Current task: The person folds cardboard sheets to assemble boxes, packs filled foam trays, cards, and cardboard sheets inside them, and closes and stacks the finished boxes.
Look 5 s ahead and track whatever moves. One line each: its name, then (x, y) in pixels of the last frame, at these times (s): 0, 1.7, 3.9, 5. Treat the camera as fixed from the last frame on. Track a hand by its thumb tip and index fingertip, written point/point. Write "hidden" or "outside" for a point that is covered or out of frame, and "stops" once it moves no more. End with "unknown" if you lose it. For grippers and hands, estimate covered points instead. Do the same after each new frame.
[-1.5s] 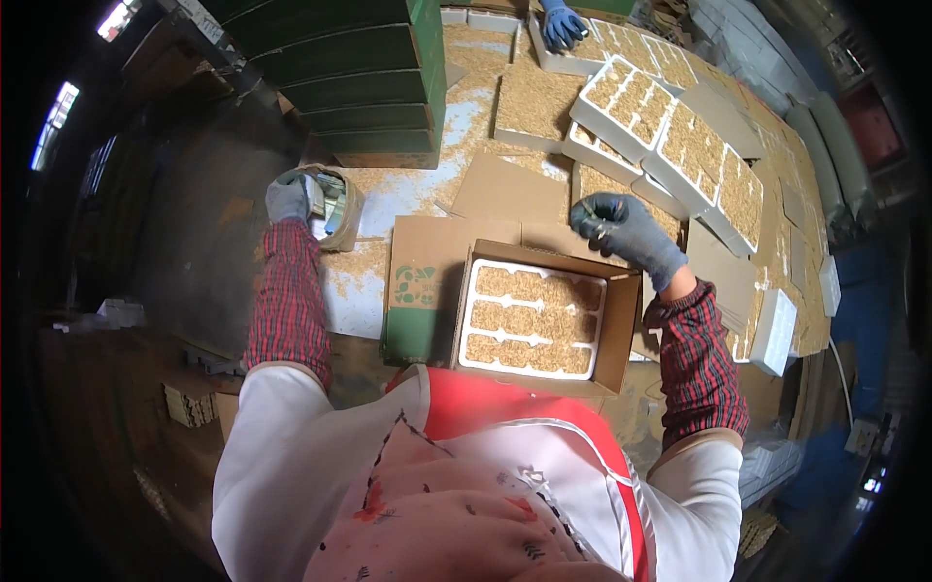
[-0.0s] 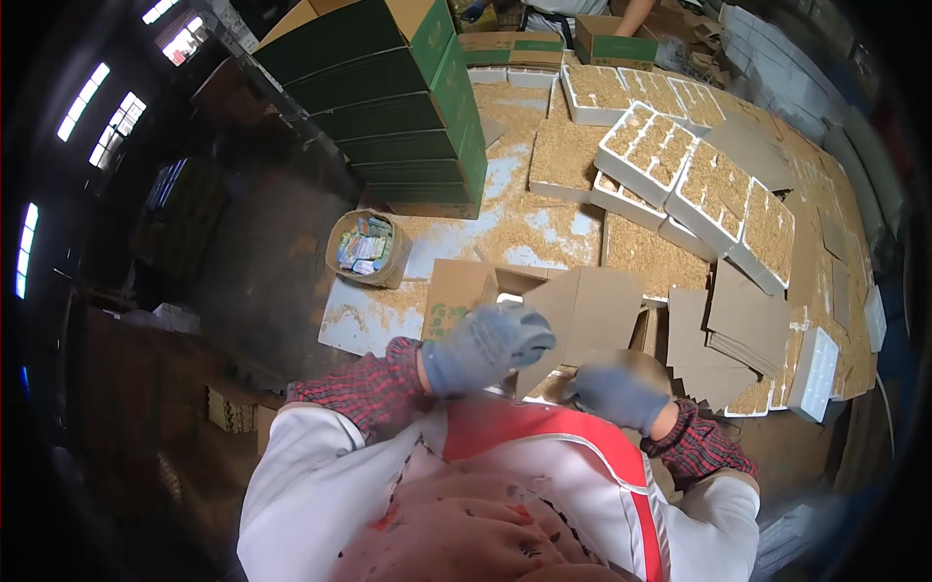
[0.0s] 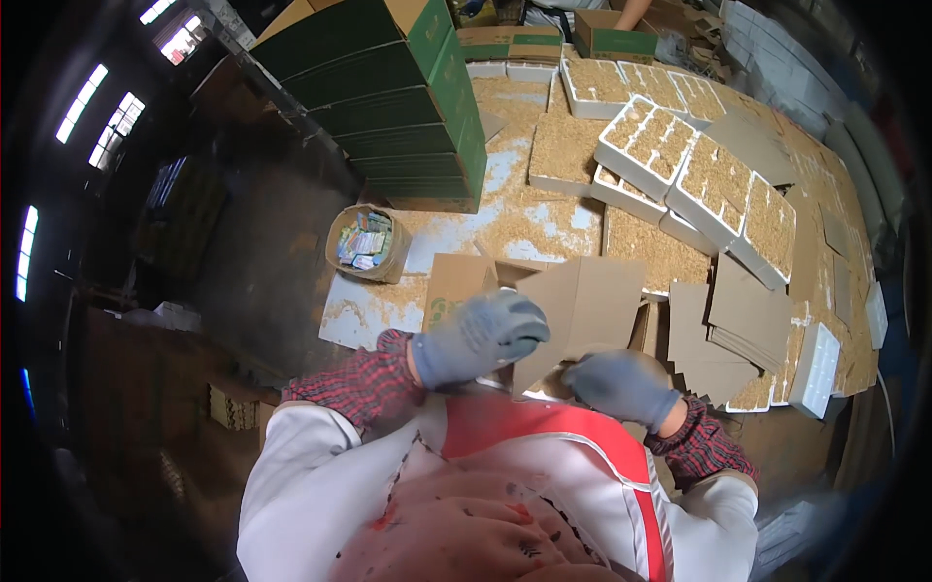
green and brown cardboard box: (561, 323) outside outside outside
green and brown cardboard box: (460, 288) (460, 288) (617, 314) (554, 284)
plain cardboard sheet: (580, 316) outside hidden hidden
left hand: (531, 350)/(539, 337) (251, 61)/(264, 55) (561, 336)/(586, 294) (483, 284)/(494, 239)
right hand: (583, 396)/(572, 380) outside (681, 291)/(706, 250) (693, 298)/(656, 253)

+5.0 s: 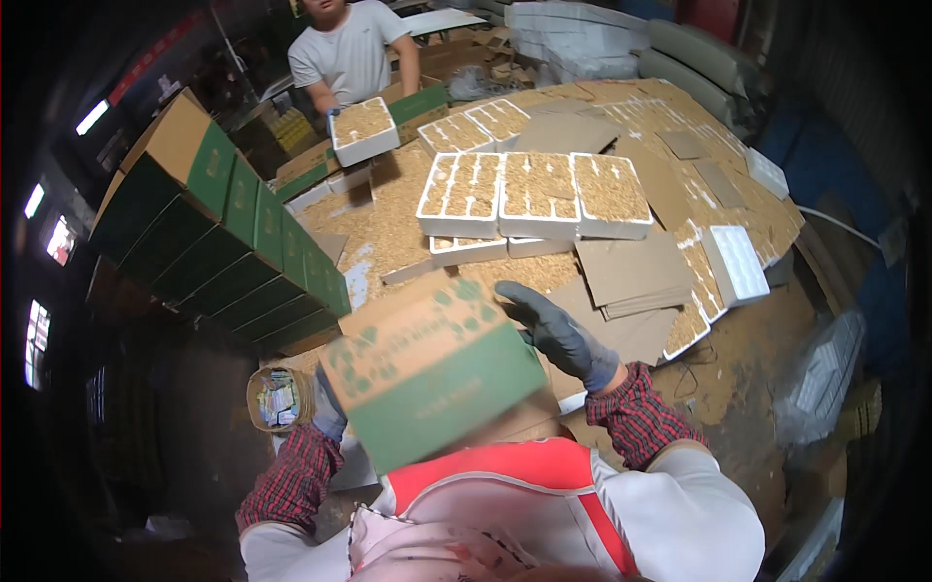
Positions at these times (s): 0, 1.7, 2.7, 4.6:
green and brown cardboard box: (430, 367) (427, 357) (427, 357) (369, 120)
filled white foam tray: (610, 194) (494, 386) (481, 406) hidden
plain cardboard sheet: (633, 266) hidden (634, 271) (361, 119)
left hand: (378, 393)/(370, 351) (399, 381)/(398, 365) (260, 373)/(255, 366) (172, 271)/(144, 256)
right hand: (548, 314)/(504, 292) (505, 325)/(504, 318) (656, 288)/(680, 270) (481, 164)/(489, 123)

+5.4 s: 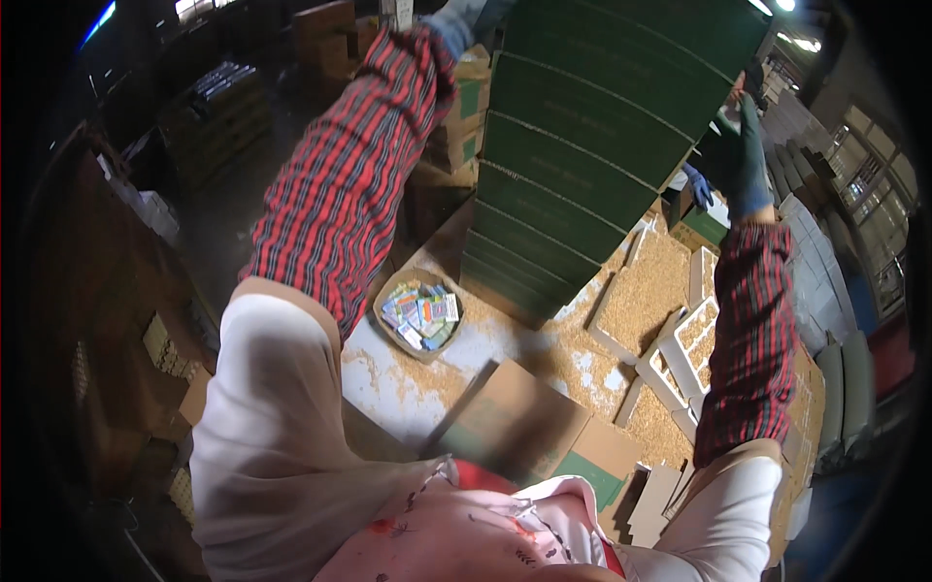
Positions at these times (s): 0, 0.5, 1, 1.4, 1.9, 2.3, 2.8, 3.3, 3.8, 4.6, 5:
green and brown cardboard box: (619, 65) (652, 52) hidden hidden hidden hidden hidden hidden hidden hidden (569, 19)
green and brown cardboard box: (648, 17) outside hidden hidden hidden hidden hidden hidden hidden hidden hidden
green and brown cardboard box: (536, 444) (536, 444) (536, 444) (536, 444) (538, 458) (513, 442) (513, 442) (513, 442) (513, 442) (566, 449) (589, 475)
stack of green boxes: (575, 167) (597, 144) (528, 147) (519, 145) (550, 145) (543, 153) stops
plain cardboard sheet: (580, 216) (580, 216) (580, 216) (580, 216) (580, 216) (580, 216) (578, 207) (582, 205) (687, 265) (533, 313) (533, 313)
left hand: outside outside/(581, 4) (452, 82)/(438, 77) outside (542, 28)/outside (524, 175)/(521, 157) (537, 318)/(527, 295) (536, 321)/(527, 298) (533, 317)/(524, 296) (496, 379)/(511, 389) (564, 505)/(582, 478)
right hand: (728, 100)/(692, 96) (566, 259)/(566, 248) (560, 209)/(548, 209) (547, 268)/(534, 274) (604, 486)/(637, 484) (584, 348)/(603, 331) (565, 232)/(578, 223) (578, 231)/(584, 229) (644, 341)/(640, 342) (642, 480)/(647, 477) (678, 442)/(698, 424)

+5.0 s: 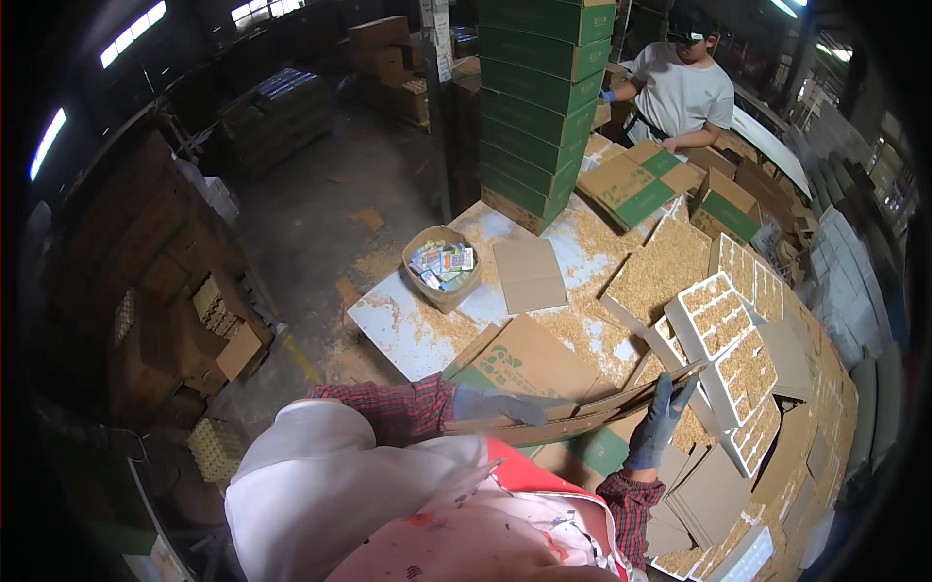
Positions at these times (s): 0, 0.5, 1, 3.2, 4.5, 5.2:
green and brown cardboard box: (575, 415) (573, 396) (554, 395) (567, 444) stops
filled white foam tray: (746, 378) (746, 378) (746, 378) (558, 448) (554, 440) (554, 440)
plain cardboard sheet: (529, 275) (529, 275) (529, 275) (529, 275) (702, 384) (704, 413)
left hand: (538, 426)/(565, 411) (580, 426)/(614, 395) (497, 412)/(532, 399) (545, 323)/(541, 307) (458, 278)/(454, 269) (431, 252)/(425, 247)
right hand: (668, 384)/(693, 372) (588, 435)/(619, 402) (591, 432)/(625, 418) (608, 454)/(625, 442) (699, 443)/(705, 423) (699, 463)/(702, 457)

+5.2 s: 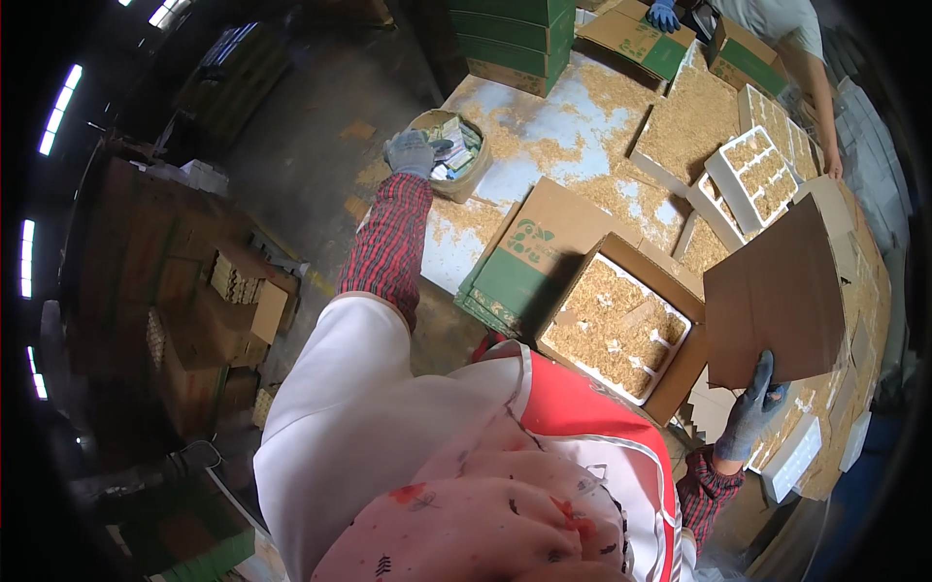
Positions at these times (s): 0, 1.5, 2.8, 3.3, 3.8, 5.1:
green and brown cardboard box: (623, 327) (623, 327) (521, 119) stops
green and brown cardboard box: (539, 262) (539, 262) (539, 262) (603, 298) (611, 281) (624, 275)
basket of cards: (444, 153) (602, 163) (650, 200) stops
plain cardboard sheet: (772, 295) (621, 326) (521, 111) stops
left hand: (430, 142)/(422, 139) (627, 199)/(628, 184) (538, 292)/(509, 247) (554, 265)/(527, 221) (510, 194)/(555, 235) (545, 311)/(595, 279)
right hand: (769, 355)/(771, 346) (692, 362)/(705, 347) (571, 135)/(576, 134) (669, 354)/(672, 350) (711, 308)/(717, 306) (715, 338)/(717, 307)

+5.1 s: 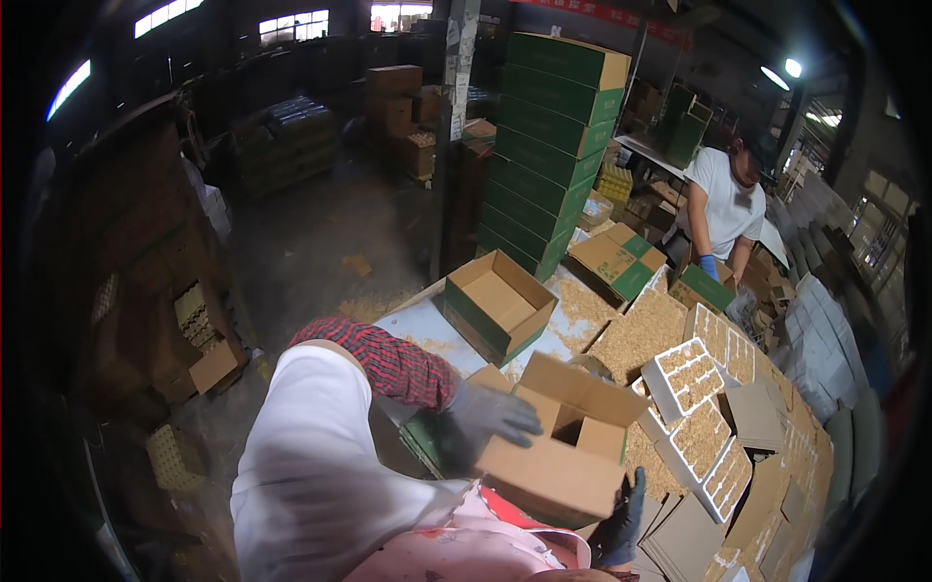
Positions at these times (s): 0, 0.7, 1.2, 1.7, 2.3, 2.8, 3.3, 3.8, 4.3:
green and brown cardboard box: (553, 436) (505, 462) (524, 465) (522, 452) (545, 467) stops
filled white foam tray: (684, 378) (685, 374) (665, 415) (623, 460) (527, 471) (540, 472) stops
plain cardboard sheet: (687, 538) (687, 538) (687, 538) (687, 538) (687, 538) (687, 527) (751, 503) (639, 468) (655, 486)
small printed card: hidden hidden hidden hidden hidden (587, 382) (612, 365) (544, 479) hidden
left hand: (482, 451)/(529, 435) (493, 407)/(490, 388) (507, 404)/(499, 386) (511, 393)/(513, 390) (558, 388)/(561, 375) (572, 400)/(591, 377) (593, 370)/(600, 361) (539, 474)/(543, 470) (554, 472)/(570, 459)
right hand: (628, 492)/(633, 471) (684, 391)/(679, 403) (653, 470)/(667, 455) (684, 491)/(679, 470) (569, 484)/(576, 480) (682, 526)/(709, 542) (740, 556)/(742, 552) (661, 526)/(660, 522) (656, 560)/(663, 546)

